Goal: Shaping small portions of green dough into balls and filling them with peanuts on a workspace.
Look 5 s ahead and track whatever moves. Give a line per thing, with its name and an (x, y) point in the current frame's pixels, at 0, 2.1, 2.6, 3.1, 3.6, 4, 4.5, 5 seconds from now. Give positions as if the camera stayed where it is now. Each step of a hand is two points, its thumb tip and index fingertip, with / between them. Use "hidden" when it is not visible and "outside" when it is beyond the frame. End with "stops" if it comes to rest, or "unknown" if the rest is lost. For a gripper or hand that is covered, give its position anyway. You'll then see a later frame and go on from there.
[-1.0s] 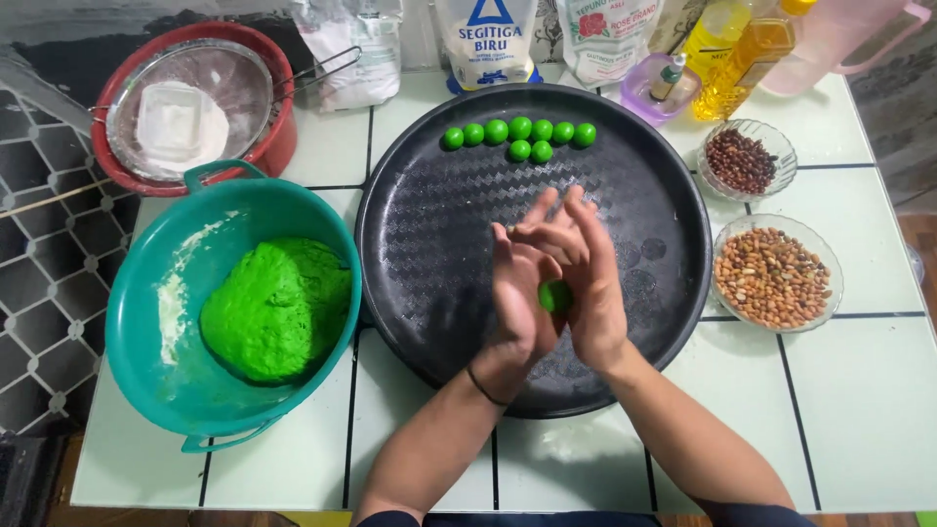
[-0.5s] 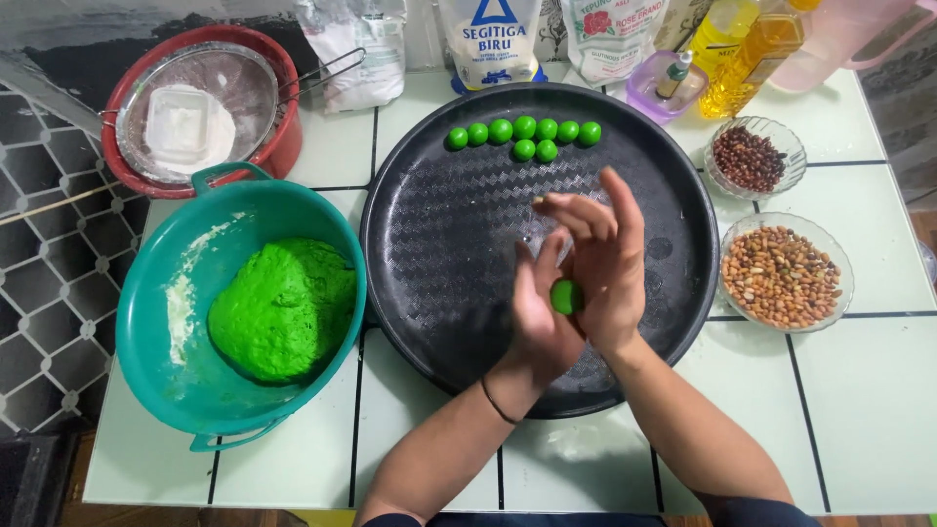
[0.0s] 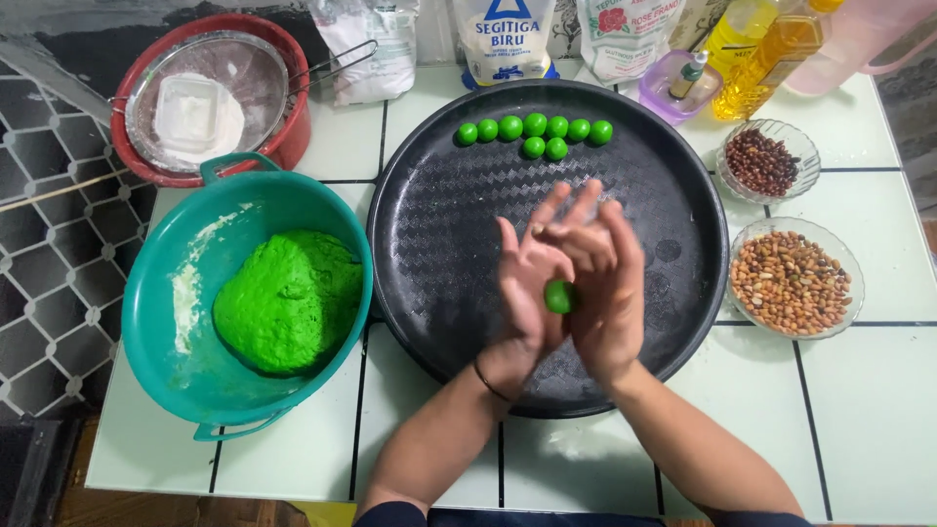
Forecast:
small green dough ball: (559, 296) (567, 308) (560, 306) (563, 309) (560, 312) (571, 319) hidden hidden
left hand: (498, 219)/(564, 189) (566, 272)/(533, 218) (522, 236)/(577, 225) (514, 221)/(566, 247) (501, 230)/(568, 208) (499, 229)/(575, 208) (500, 241)/(565, 206) (520, 237)/(562, 212)
right hand: (635, 297)/(615, 206) (609, 285)/(581, 215) (630, 279)/(598, 194) (609, 290)/(579, 202) (590, 347)/(554, 232) (586, 346)/(555, 230) (515, 299)/(500, 245) (505, 299)/(488, 257)

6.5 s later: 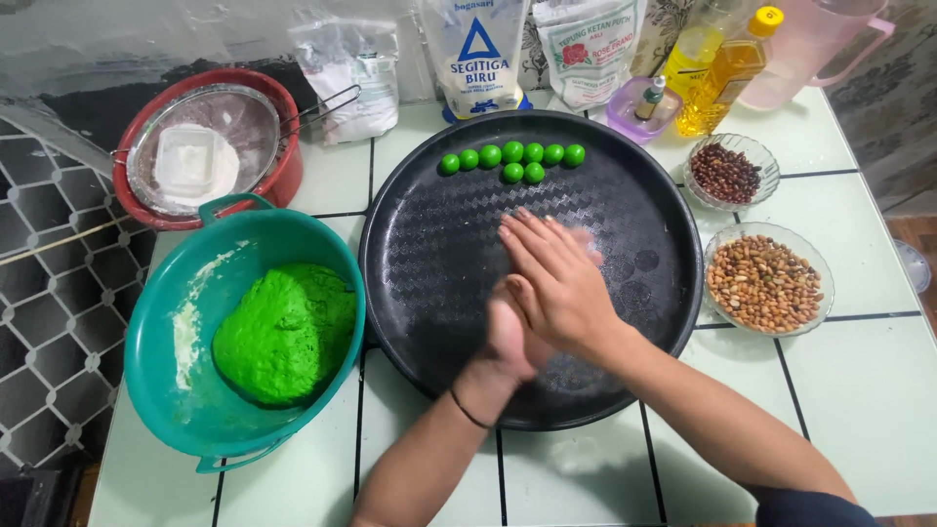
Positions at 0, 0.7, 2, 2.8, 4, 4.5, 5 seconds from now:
left hand: (495, 232)/(539, 210) (516, 250)/(562, 227) (487, 243)/(529, 218) (505, 249)/(537, 219) (486, 253)/(531, 229) (500, 263)/(532, 238) (490, 251)/(535, 223)
right hand: (504, 288)/(495, 240) (493, 316)/(478, 269) (480, 317)/(461, 270) (492, 300)/(474, 256) (478, 300)/(463, 257) (490, 290)/(475, 241) (485, 301)/(469, 252)

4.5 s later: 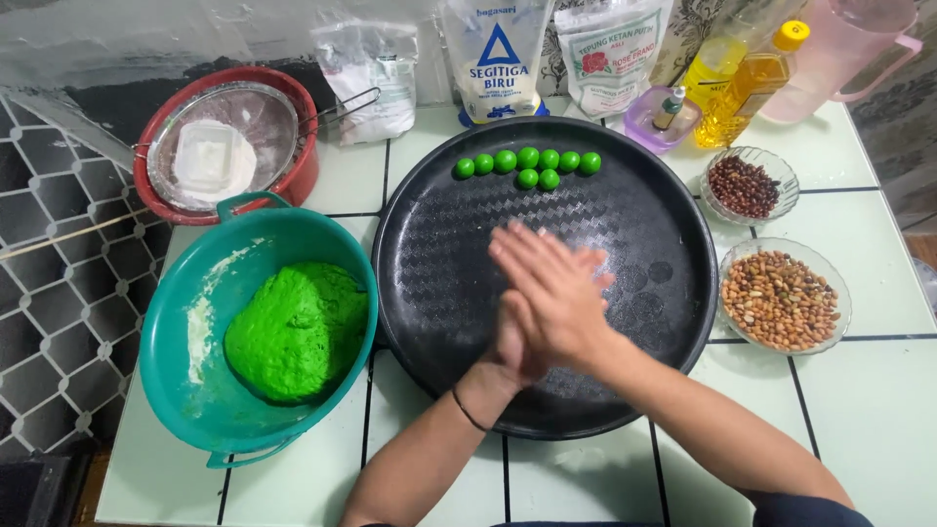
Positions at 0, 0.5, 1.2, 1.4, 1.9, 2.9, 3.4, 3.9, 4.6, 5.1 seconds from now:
left hand: (511, 272)/(544, 249) (503, 260)/(548, 234) (525, 279)/(566, 252) (509, 265)/(553, 236) (500, 255)/(549, 227) (501, 254)/(548, 223) (510, 252)/(556, 223) (535, 285)/(532, 265) (515, 258)/(543, 240) (517, 259)/(546, 241)
right hand: (503, 301)/(490, 251) (497, 311)/(483, 262) (503, 300)/(489, 252) (503, 304)/(487, 253) (486, 319)/(469, 272) (502, 309)/(490, 261) (492, 329)/(473, 292) (499, 307)/(483, 263) (489, 322)/(473, 279) (504, 299)/(489, 253)

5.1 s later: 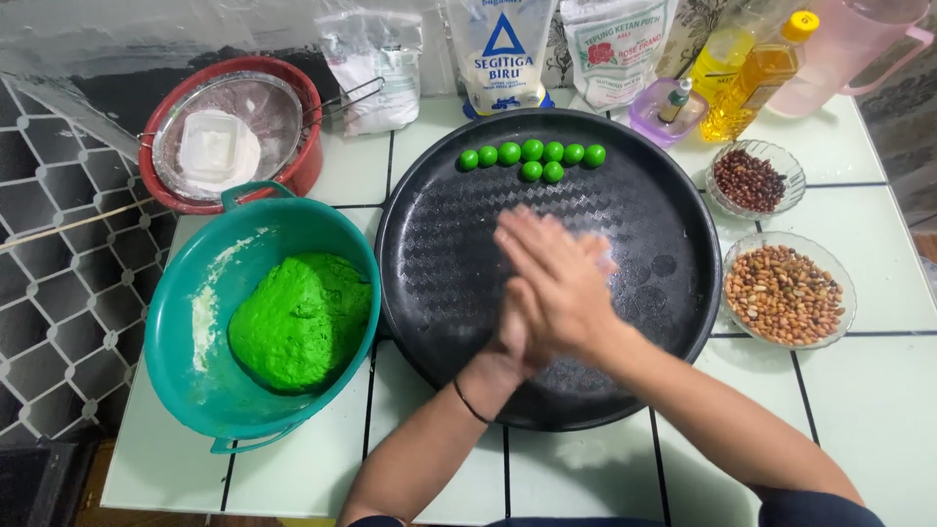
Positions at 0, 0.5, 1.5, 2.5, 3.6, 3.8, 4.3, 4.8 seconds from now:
left hand: (521, 250)/(551, 232) (500, 238)/(543, 212) (518, 278)/(545, 268) (516, 267)/(552, 238) (502, 264)/(517, 235) (486, 251)/(547, 226) stops
right hand: (508, 289)/(493, 243) (497, 303)/(480, 260) (499, 294)/(486, 245) (490, 316)/(475, 265) (526, 298)/(508, 224) (673, 192)/(662, 129) (543, 311)/(522, 278) (528, 330)/(518, 294)

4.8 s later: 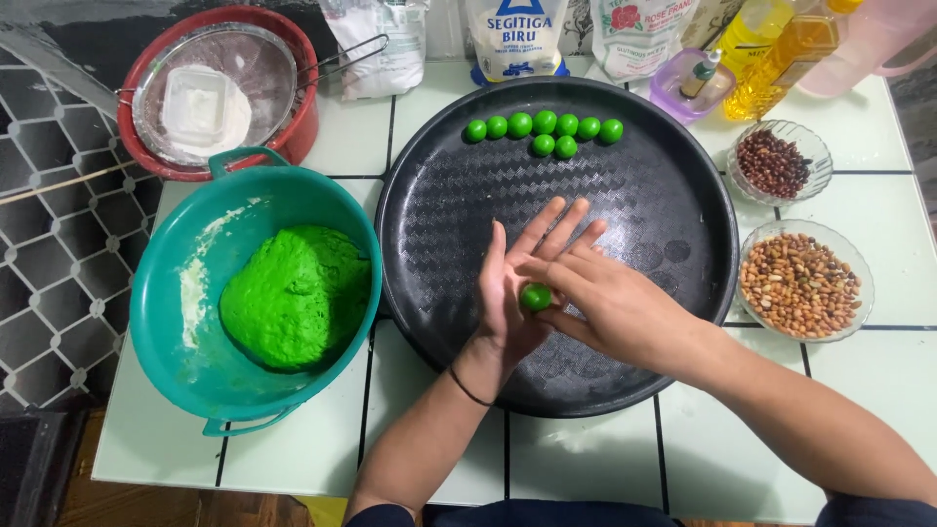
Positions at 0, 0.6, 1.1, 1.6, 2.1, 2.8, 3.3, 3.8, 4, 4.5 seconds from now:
small green dough ball: (536, 297) (544, 149) (523, 153) (522, 150) (512, 146) stops
small piece of green dough: hidden hidden hidden hidden hidden hidden hidden hidden (275, 298) (280, 266)
left hand: (495, 222)/(562, 197) (574, 274)/(597, 269) (588, 292)/(610, 290) (587, 294)/(609, 291) (407, 214)/(463, 181) (250, 317)/(247, 261) (261, 329)/(270, 274) (288, 307)/(295, 298) (280, 322)/(287, 285) (292, 306)/(297, 296)
right hand: (539, 315)/(530, 277) (544, 165)/(546, 145) (525, 154)/(519, 140) (526, 145)/(522, 137) (436, 284)/(411, 236) (309, 319)/(283, 299) (312, 291)/(299, 289) (310, 315)/(286, 298) (305, 307)/(288, 295) (272, 277)/(263, 255)

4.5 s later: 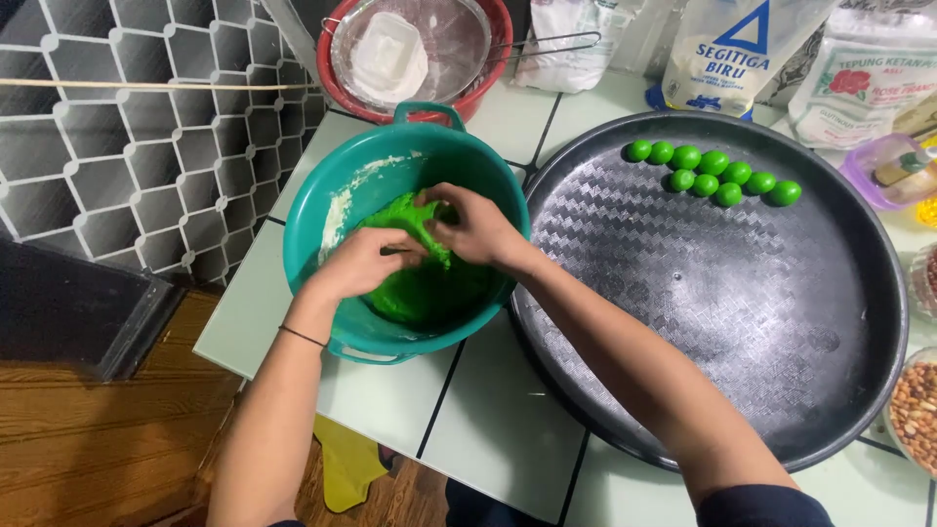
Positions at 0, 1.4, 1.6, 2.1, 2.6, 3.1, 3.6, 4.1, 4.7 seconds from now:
small piece of green dough: (426, 222) (744, 293) (742, 296) (737, 273) (717, 271) (719, 268) stops
left hand: (424, 263)/(428, 255) (728, 305)/(754, 283) (737, 320)/(771, 274) (748, 266)/(742, 266) (706, 263)/(707, 260) (714, 267)/(710, 269) (732, 287)/(725, 279) (735, 284)/(718, 278) (715, 278)/(715, 274)
right hand: (419, 230)/(415, 208) (727, 302)/(724, 271) (730, 298)/(737, 252) (734, 286)/(734, 253) (735, 287)/(737, 251) (729, 290)/(733, 255) (737, 288)/(734, 262) stops

